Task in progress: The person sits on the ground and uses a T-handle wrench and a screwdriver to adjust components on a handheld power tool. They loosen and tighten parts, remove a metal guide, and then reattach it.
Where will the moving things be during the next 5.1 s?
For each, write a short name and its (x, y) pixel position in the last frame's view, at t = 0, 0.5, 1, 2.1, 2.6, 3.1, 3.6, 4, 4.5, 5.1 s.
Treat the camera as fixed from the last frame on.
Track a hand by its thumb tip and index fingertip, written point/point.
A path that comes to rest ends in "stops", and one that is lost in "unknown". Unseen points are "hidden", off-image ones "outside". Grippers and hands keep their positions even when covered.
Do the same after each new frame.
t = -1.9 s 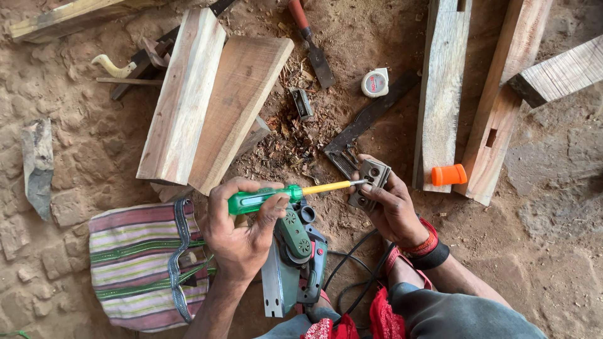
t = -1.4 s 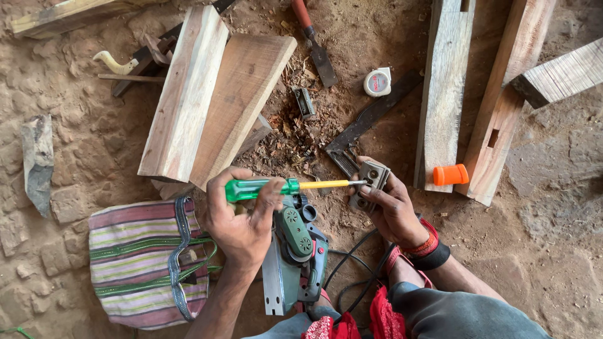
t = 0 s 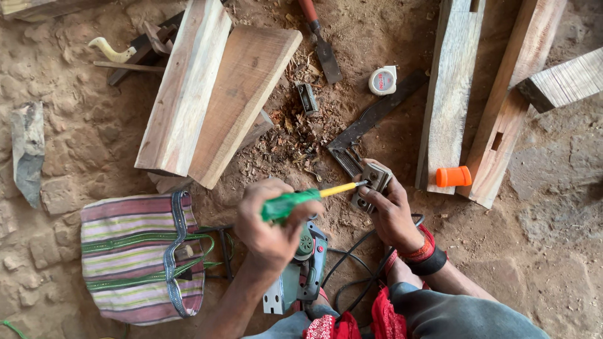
green-handled screwdriver with yellow shaft: (311, 196) (322, 188) (321, 198) (284, 205) (301, 203) (311, 193) (323, 183) (322, 186) (323, 191) (335, 195)
perforated metal blade holder plate: (370, 187) (366, 191) (355, 195) (355, 183) (361, 186) (368, 181) (365, 183) (360, 187) (358, 188) (373, 184)
small metal blade-setting guide: (381, 170) (375, 174) (364, 177) (365, 168) (372, 171) (379, 167) (376, 169) (372, 171) (372, 173) (386, 171)
left hand: (311, 205)/(273, 186) (306, 203)/(301, 176) (271, 202)/(283, 226) (202, 204)/(236, 224) (226, 186)/(252, 209) (289, 194)/(299, 184) (312, 194)/(317, 173) (304, 193)/(304, 175) (287, 183)/(305, 185) (313, 184)/(336, 189)
right hand: (364, 190)/(366, 161) (361, 192)/(360, 167) (349, 198)/(348, 172) (354, 185)/(356, 157) (363, 187)/(360, 158) (366, 183)/(370, 153) (367, 180)/(367, 157) (368, 178)/(361, 161) (370, 179)/(365, 161) (381, 177)/(380, 160)

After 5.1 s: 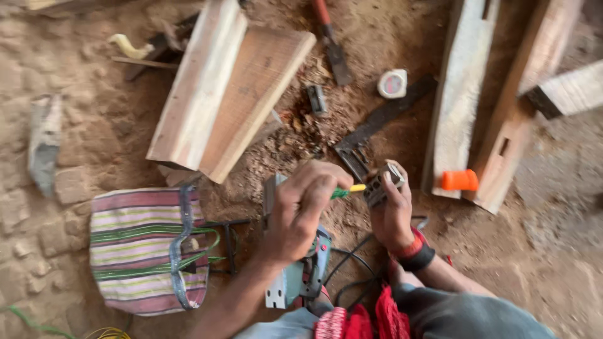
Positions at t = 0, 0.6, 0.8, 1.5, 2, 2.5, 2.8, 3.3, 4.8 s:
green-handled screwdriver with yellow shaft: (345, 190) (342, 227) (346, 226) (335, 238) (300, 226) (254, 241) hidden hidden (251, 248)
perforated metal blade holder plate: (381, 186) (396, 195) (397, 196) (396, 192) (367, 181) (352, 195) (273, 207) (270, 204) (291, 270)
green electric hand planer: (298, 252) (298, 252) (298, 252) (298, 252) (298, 252) (298, 252) (298, 252) (298, 252) (338, 248)
small metal blade-setting guide: (394, 173) (400, 184) (402, 185) (401, 183) (369, 170) (350, 183) (271, 181) (269, 187) hidden
left hand: (324, 178)/(345, 185) (339, 236)/(344, 219) (328, 252)/(336, 230) (323, 256)/(328, 238) (282, 247)/(290, 224) (253, 253)/(246, 244) (290, 238)/(246, 190) (271, 205)/(254, 185) (301, 285)/(277, 243)
right hand: (388, 178)/(387, 162) (398, 187)/(388, 187) (401, 190)/(391, 191) (406, 190)/(391, 194) (378, 166)/(360, 169) (352, 169)/(344, 179) (279, 157)/(258, 187) (261, 142)/(252, 189) (348, 220)/(354, 201)

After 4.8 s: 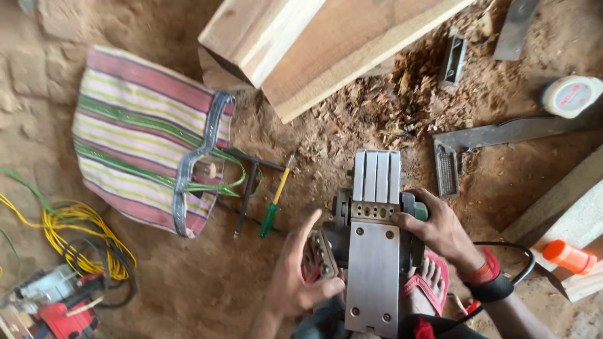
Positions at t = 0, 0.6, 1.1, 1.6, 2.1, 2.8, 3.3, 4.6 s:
perforated metal blade holder plate: (325, 256) (324, 214) (332, 216) (338, 216) (361, 220) (335, 202) (367, 214) (377, 222)
green electric hand planer: (375, 243) (376, 235) (383, 235) (390, 236) (395, 239) (384, 236) (376, 239) (368, 231)
left hand: (335, 282)/(316, 213) (337, 235)/(322, 184) (349, 240)/(331, 186) (362, 240)/(340, 190) (373, 251)/(361, 201) (355, 224)/(326, 176) (384, 225)/(344, 164) (268, 223)/(352, 213)
right hand: (399, 218)/(408, 195) (384, 206)/(404, 184) (390, 211)/(408, 181) (400, 212)/(407, 184) (398, 211)/(411, 193) (396, 202)/(406, 178) (395, 205)/(399, 179) (398, 198)/(399, 177)

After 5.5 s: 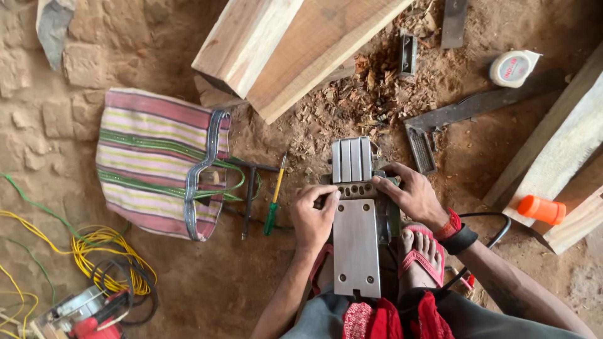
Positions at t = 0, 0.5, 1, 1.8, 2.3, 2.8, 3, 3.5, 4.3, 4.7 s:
perforated metal blade holder plate: (355, 190) (362, 193) (364, 198) (364, 199) (365, 198) (366, 197) stops
green electric hand planer: (360, 217) (367, 219) (369, 222) (369, 223) (371, 223) (373, 221) stops
left hand: (335, 192)/(332, 188) (345, 195)/(336, 196) (348, 201)/(339, 199) (345, 199)/(337, 200) (346, 197)/(339, 202) (346, 199)/(340, 203) (350, 198)/(343, 202) (348, 198)/(342, 202) (351, 199)/(344, 203) (353, 197)/(346, 200)
right hand: (374, 179)/(382, 168) (382, 187)/(387, 175) (386, 194)/(389, 179) (384, 199)/(391, 177) (388, 199)/(392, 180) (388, 199)/(393, 181) (389, 198)/(391, 182) (388, 197)/(390, 183) (389, 197)/(394, 172) (388, 194)/(395, 170)

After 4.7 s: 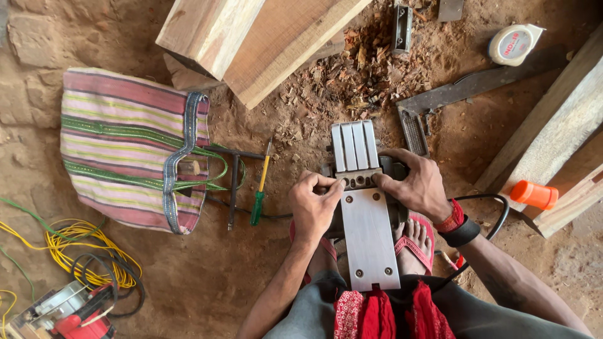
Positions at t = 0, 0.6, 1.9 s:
right hand: (378, 178)/(385, 153) (374, 176)/(382, 154) (422, 133)/(415, 109)

